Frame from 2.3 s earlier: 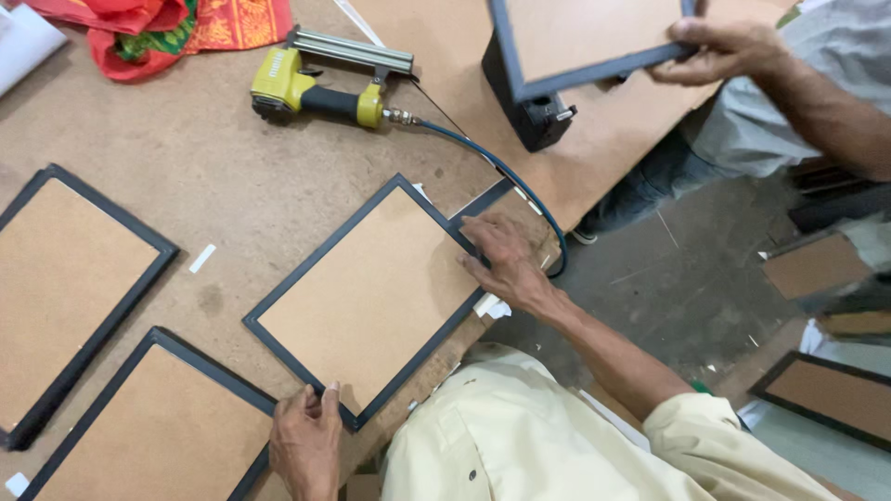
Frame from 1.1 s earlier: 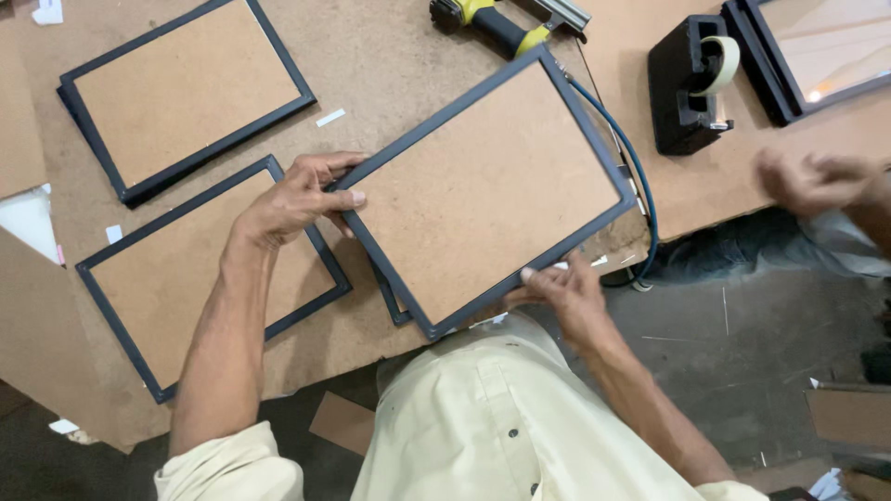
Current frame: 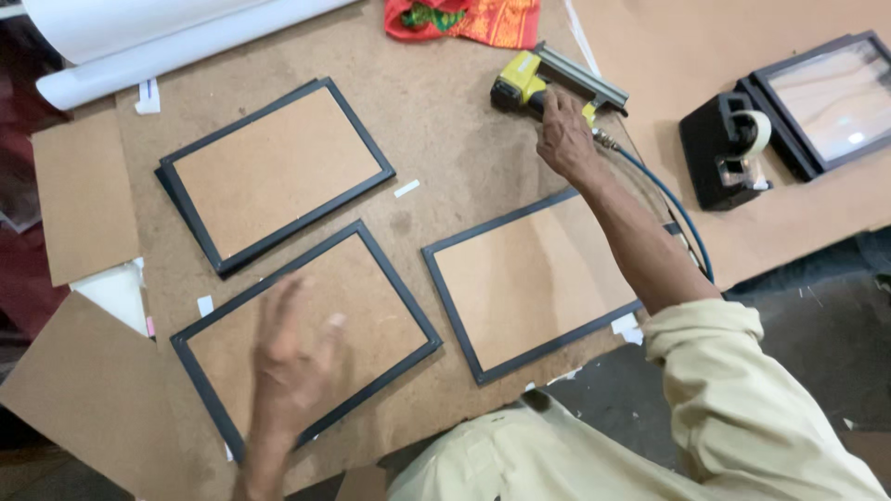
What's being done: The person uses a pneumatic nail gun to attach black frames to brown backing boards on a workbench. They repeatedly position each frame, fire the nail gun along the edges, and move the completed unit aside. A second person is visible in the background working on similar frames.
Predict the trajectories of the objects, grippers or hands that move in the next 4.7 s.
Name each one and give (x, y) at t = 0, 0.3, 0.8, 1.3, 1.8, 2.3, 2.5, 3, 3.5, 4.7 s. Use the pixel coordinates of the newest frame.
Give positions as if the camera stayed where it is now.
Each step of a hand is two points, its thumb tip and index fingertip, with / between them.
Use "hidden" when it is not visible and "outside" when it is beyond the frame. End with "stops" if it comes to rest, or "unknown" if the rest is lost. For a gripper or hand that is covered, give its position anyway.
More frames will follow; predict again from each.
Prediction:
yellow pneumatic nail gun: (550, 86) (550, 85) (610, 211) (755, 289) (639, 200) (636, 192) (628, 204) (578, 206) (580, 202) (534, 219)
black picture frame with brown backing: (543, 285) (543, 285) (543, 285) (543, 285) (530, 265) (530, 270) (530, 275) (529, 275) (530, 267) (558, 252)
left hand: (336, 322)/(304, 277) (470, 262)/(432, 213) (558, 274)/(567, 253) (645, 376)/(656, 302) (571, 282)/(570, 220) (572, 289)/(567, 220) (558, 292)/(540, 223) (521, 304)/(504, 232) (523, 302)/(503, 232) (494, 302)/(482, 264)
right hand: (540, 127)/(546, 86) (544, 121)/(551, 103) (638, 267)/(661, 242) (756, 282)/(789, 293) (627, 196)/(650, 192) (629, 180)/(647, 185) (621, 194)/(642, 195) (574, 208)/(592, 211) (580, 201)/(595, 204) (532, 222)/(544, 207)

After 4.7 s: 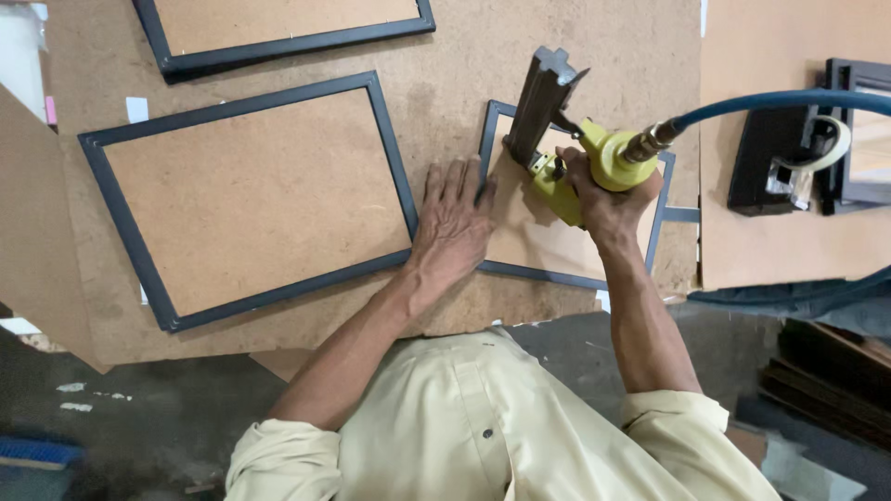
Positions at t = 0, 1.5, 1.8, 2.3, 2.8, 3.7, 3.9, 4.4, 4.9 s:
yellow pneumatic nail gun: (578, 153) (624, 261) (623, 285) (752, 336) (752, 276) (693, 138) (693, 143) (627, 153) (608, 160)
black picture frame with brown backing: (574, 198) (572, 192) (549, 197) (571, 171) (557, 195) stops
left hand: (483, 226)/(485, 180) (529, 215)/(517, 197) (596, 169)/(606, 119) (568, 126)/(566, 105) (584, 313)/(579, 306) (492, 226)/(469, 147) (493, 225)/(470, 148) stops
right hand: (567, 154)/(588, 142) (624, 264)/(637, 253) (617, 293)/(638, 291) (742, 339)/(778, 343) (750, 276)/(776, 277) (689, 130)/(698, 140) (691, 131)/(702, 137) (620, 150)/(632, 152) (604, 154)/(625, 150)

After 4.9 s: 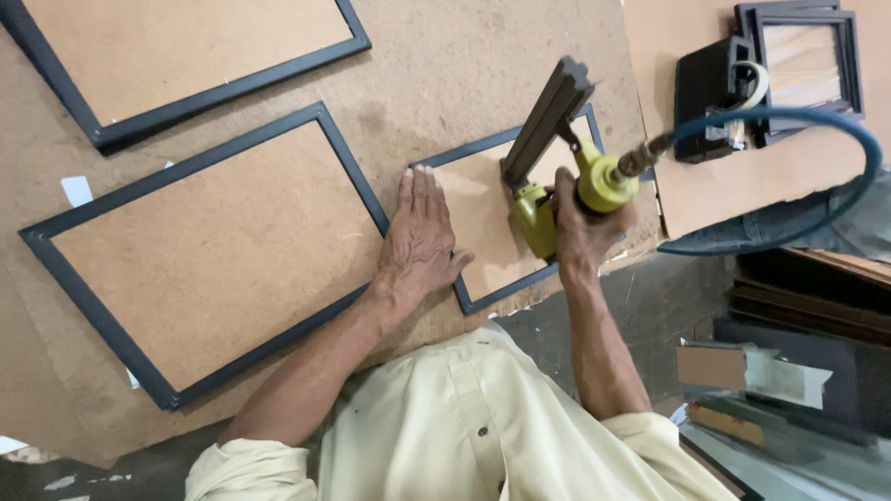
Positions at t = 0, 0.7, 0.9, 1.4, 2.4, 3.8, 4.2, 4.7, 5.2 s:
yellow pneumatic nail gun: (568, 174) (521, 175) (519, 171) (525, 178) (525, 216) (661, 218) (686, 254) (664, 273) (658, 250)
black picture frame with brown backing: (518, 209) (527, 199) (528, 201) (522, 209) (528, 192) (534, 202) (463, 119) outside outside
left hand: (468, 252)/(434, 178) (473, 236)/(446, 170) (473, 237)/(448, 170) (452, 238)/(434, 187) (477, 294)/(455, 265) (467, 260)/(450, 227) (356, 196)/(336, 153) outside (341, 42)/outside
right hand: (563, 169)/(583, 162) (508, 179)/(520, 178) (508, 169)/(521, 169) (518, 178)/(529, 162) (523, 225)/(529, 201) (654, 225)/(669, 226) (673, 254)/(675, 260) (660, 273)/(669, 273) (648, 245)/(639, 250)

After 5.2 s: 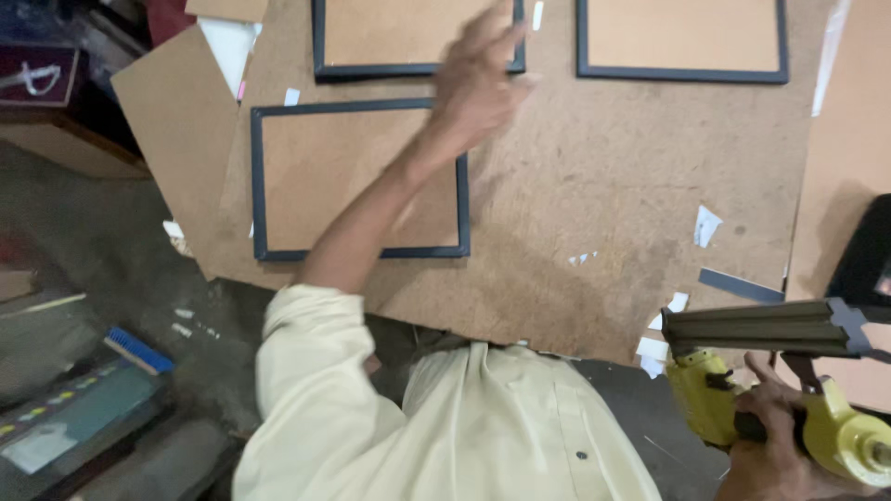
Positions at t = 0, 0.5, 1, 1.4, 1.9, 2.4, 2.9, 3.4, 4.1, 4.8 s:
yellow pneumatic nail gun: (780, 390) (646, 301) (758, 369) outside (876, 345) (835, 240) (794, 248) (752, 230) (691, 227) (672, 184)
black picture frame with brown backing: (359, 181) (404, 176) (405, 202) (629, 236) (652, 247) (643, 269) (642, 270) (656, 272) (676, 257) (666, 254)
left hand: (524, 91)/(509, 40) (324, 218)/(307, 224) (325, 256)/(320, 223) (542, 275)/(530, 246) (641, 322)/(672, 273) (677, 326)/(717, 253) (668, 324)/(694, 238) (620, 316)/(639, 244) (578, 288)/(596, 229) (586, 348)/(582, 309)
right hand: (767, 379)/(753, 380) (639, 308)/(650, 317) (755, 373)/(790, 371) outside (870, 347)/(881, 354) (828, 232)/(844, 245) (793, 241)/(823, 250) (747, 226)/(759, 232) (679, 231)/(694, 234) (663, 191)/(679, 187)

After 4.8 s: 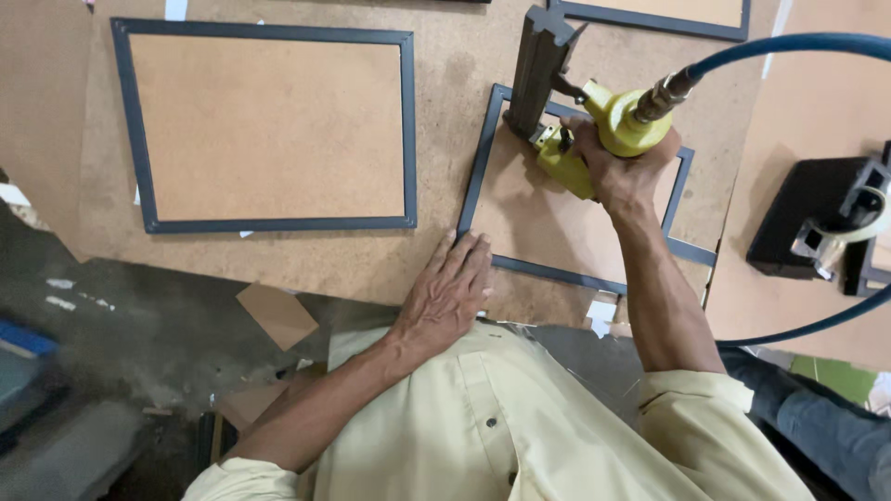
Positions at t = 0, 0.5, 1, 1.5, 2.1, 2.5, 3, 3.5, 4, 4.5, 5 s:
yellow pneumatic nail gun: (588, 111) (584, 171) (571, 203) (556, 210) (641, 285) (674, 320) (789, 331) (759, 232) (763, 199) (719, 199) (693, 180)
black picture frame with brown backing: (574, 192) (576, 188) (580, 190) (577, 186) (576, 183) (593, 197) (552, 182) (597, 199) (604, 211) (593, 200) (596, 204)
left hand: (487, 294)/(485, 252) (501, 293)/(492, 248) (508, 291)/(493, 240) (504, 285)/(492, 233) (624, 138)/(644, 99) (652, 169)/(661, 149) (509, 193)/(494, 158) (548, 222)/(549, 149) (517, 226)/(531, 138) (520, 227)/(536, 136) (521, 225)/(537, 133)
right hand: (577, 120)/(594, 116) (576, 176)/(593, 162) (566, 206)/(578, 202) (549, 213)/(566, 201) (637, 296)/(678, 290) (673, 331)/(699, 333) (789, 329)/(800, 334) (757, 231)/(784, 233) (762, 194)/(779, 198) (715, 194)/(727, 201) (689, 169)/(701, 178)

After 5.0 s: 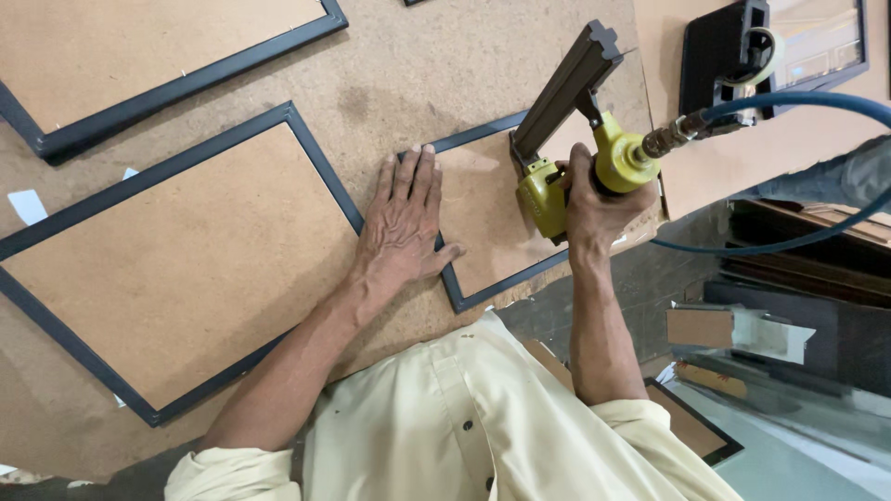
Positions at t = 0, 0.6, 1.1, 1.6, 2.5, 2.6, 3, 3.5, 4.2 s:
yellow pneumatic nail gun: (588, 150) (518, 165) (539, 183) (493, 137) (467, 138) (467, 133) (504, 211) (481, 238) (590, 216)
black picture frame with brown backing: (515, 202) (521, 193) (527, 198) (513, 195) (509, 192) (511, 193) (490, 194) (495, 193) (494, 185)
left hand: (459, 251)/(430, 161) (465, 240)/(432, 155) (460, 224)/(433, 144) (467, 272)/(440, 234) (460, 262)/(433, 228) (460, 258)/(433, 226) (467, 289)/(432, 262) (456, 284)/(426, 260) (446, 244)/(403, 222)
right hand: (580, 144)/(593, 144) (508, 172)/(523, 164) (534, 176)/(550, 160) (487, 144)/(501, 128) (471, 149)/(480, 127) (468, 141)/(478, 123) (506, 223)/(511, 210) (482, 247)/(494, 236) (586, 224)/(592, 217)

